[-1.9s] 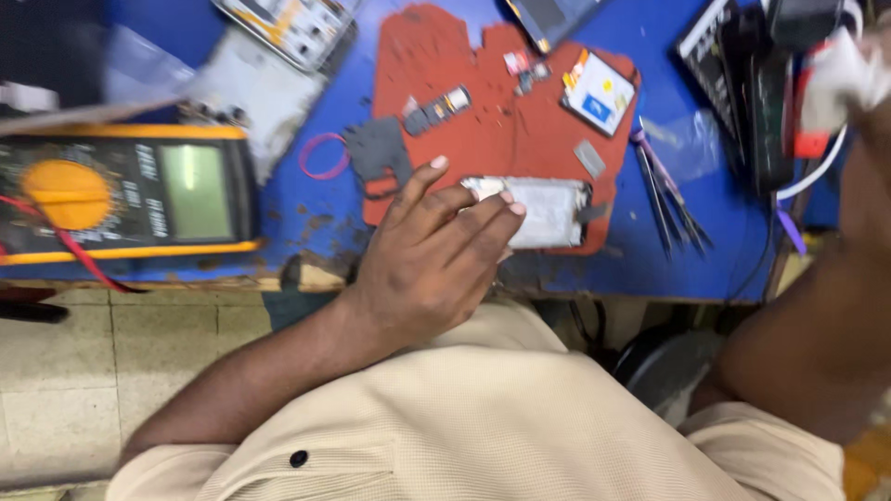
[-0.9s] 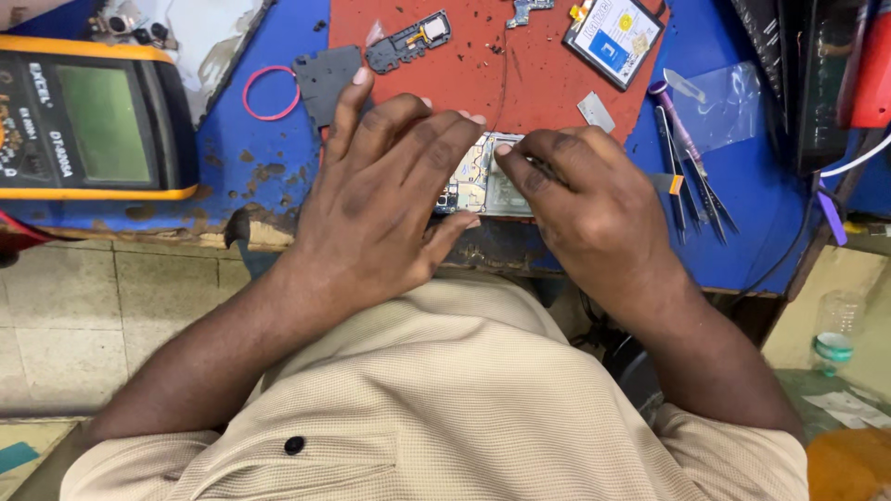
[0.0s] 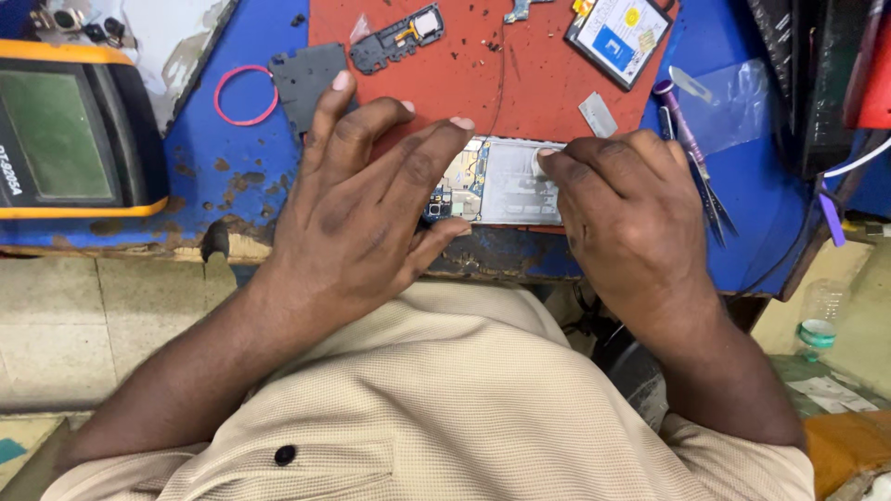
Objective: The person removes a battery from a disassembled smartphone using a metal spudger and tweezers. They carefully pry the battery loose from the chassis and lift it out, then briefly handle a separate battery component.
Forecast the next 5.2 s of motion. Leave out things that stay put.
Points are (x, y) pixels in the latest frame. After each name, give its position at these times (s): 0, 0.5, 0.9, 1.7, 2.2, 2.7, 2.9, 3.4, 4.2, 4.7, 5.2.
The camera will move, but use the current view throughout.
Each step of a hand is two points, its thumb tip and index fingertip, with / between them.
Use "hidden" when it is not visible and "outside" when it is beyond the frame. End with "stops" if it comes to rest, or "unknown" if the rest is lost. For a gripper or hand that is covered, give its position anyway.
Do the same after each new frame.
white crumpled tissue: hidden hidden hidden hidden hidden (558, 161) (559, 175) (562, 213) (731, 132) stops
phone battery with blue and white label: (618, 36) (618, 36) (618, 36) (618, 36) (618, 36) (618, 36) (618, 36) (618, 36) (618, 36) (625, 43) outside
opened smartphone chassis: (501, 181) (510, 177) (500, 177) (504, 178) (510, 178) (511, 177) (513, 176) (511, 179) (529, 194) stops
left hand: (466, 228)/(460, 121) (470, 228)/(457, 120) (470, 225)/(459, 117) (467, 234)/(457, 119) (465, 229)/(460, 118) (467, 230)/(462, 118) (470, 229)/(461, 118) (471, 232)/(461, 120) (427, 200)/(448, 146) (347, 204)/(398, 181) (510, 200)/(519, 170)
right hand: (560, 177)/(547, 158) (550, 219)/(543, 203) (519, 168)/(518, 153) (527, 238)/(511, 207) (575, 226)/(561, 199) (579, 166)/(577, 157) (581, 172)/(576, 164) (582, 207)/(582, 202) (694, 96)/(749, 61) (614, 98)/(662, 22) (884, 127)/(887, 47)

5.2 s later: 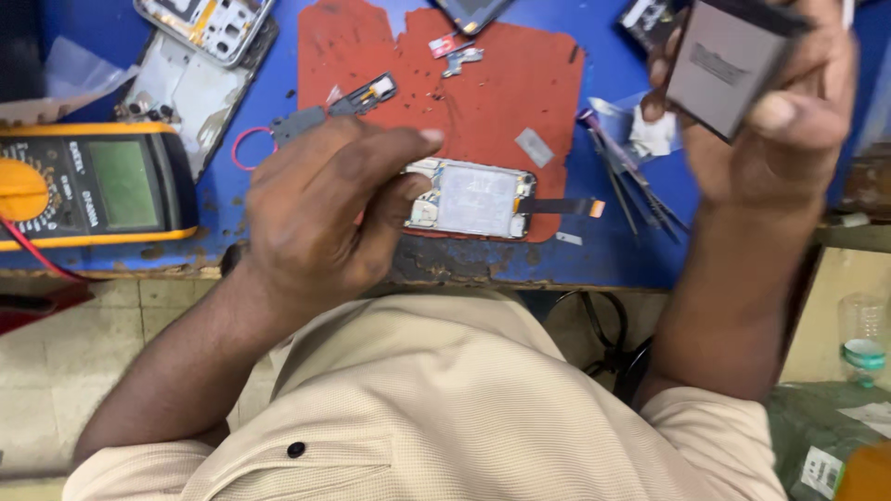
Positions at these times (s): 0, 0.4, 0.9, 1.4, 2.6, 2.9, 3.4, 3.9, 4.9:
phone battery with blue and white label: (729, 65) (594, 207) (455, 213) (426, 260) (429, 253) (443, 258) (440, 268) stops
long silver tweezers: (613, 189) (613, 189) (613, 189) (607, 180) (582, 295) (556, 317) (564, 250) (550, 247) (552, 259)
left hand: (430, 173)/(424, 141) (585, 191)/(584, 135) (450, 172)/(453, 181) (439, 203)/(446, 205) (343, 199)/(469, 198) (366, 194)/(504, 187) (394, 191)/(494, 196) (398, 189)/(449, 218) (398, 187)/(442, 217)
right hand: (729, 91)/(719, 32) (664, 203)/(591, 158) (784, 188)/(775, 185) (610, 208)/(627, 197) (512, 273)/(543, 273) (480, 292)/(510, 286) (516, 254)/(543, 238) (507, 257)/(531, 239) (500, 258)/(524, 242)

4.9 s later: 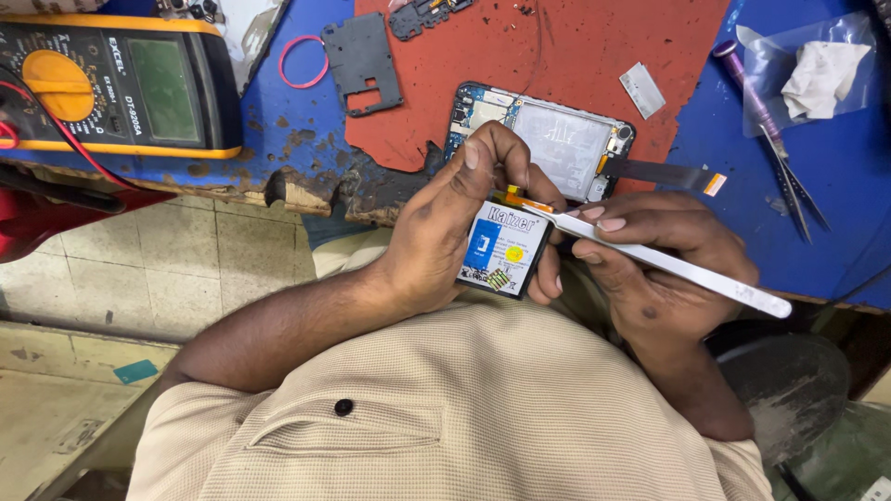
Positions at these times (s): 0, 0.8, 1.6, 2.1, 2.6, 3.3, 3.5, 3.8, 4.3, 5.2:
long silver tweezers: (657, 260) (702, 249) (676, 289) (655, 263) (650, 266) (641, 253) (652, 252) (657, 254) (666, 253) (666, 253)
left hand: (466, 143)/(515, 183) (508, 223)/(491, 185) (487, 239)/(468, 256) (489, 250)/(468, 251) (500, 253)/(485, 246) (491, 255)/(484, 248) (494, 247)/(484, 245) (488, 251)/(490, 248) (492, 249)/(488, 246) (488, 241)/(483, 245)
right hand: (582, 242)/(617, 226) (656, 245)/(695, 223) (609, 281)/(640, 264) (601, 253)/(638, 238) (586, 256)/(618, 245) (577, 251)/(605, 238) (585, 249)/(615, 232) (582, 252)/(610, 237) (588, 252)/(616, 237) (589, 249)/(613, 234)

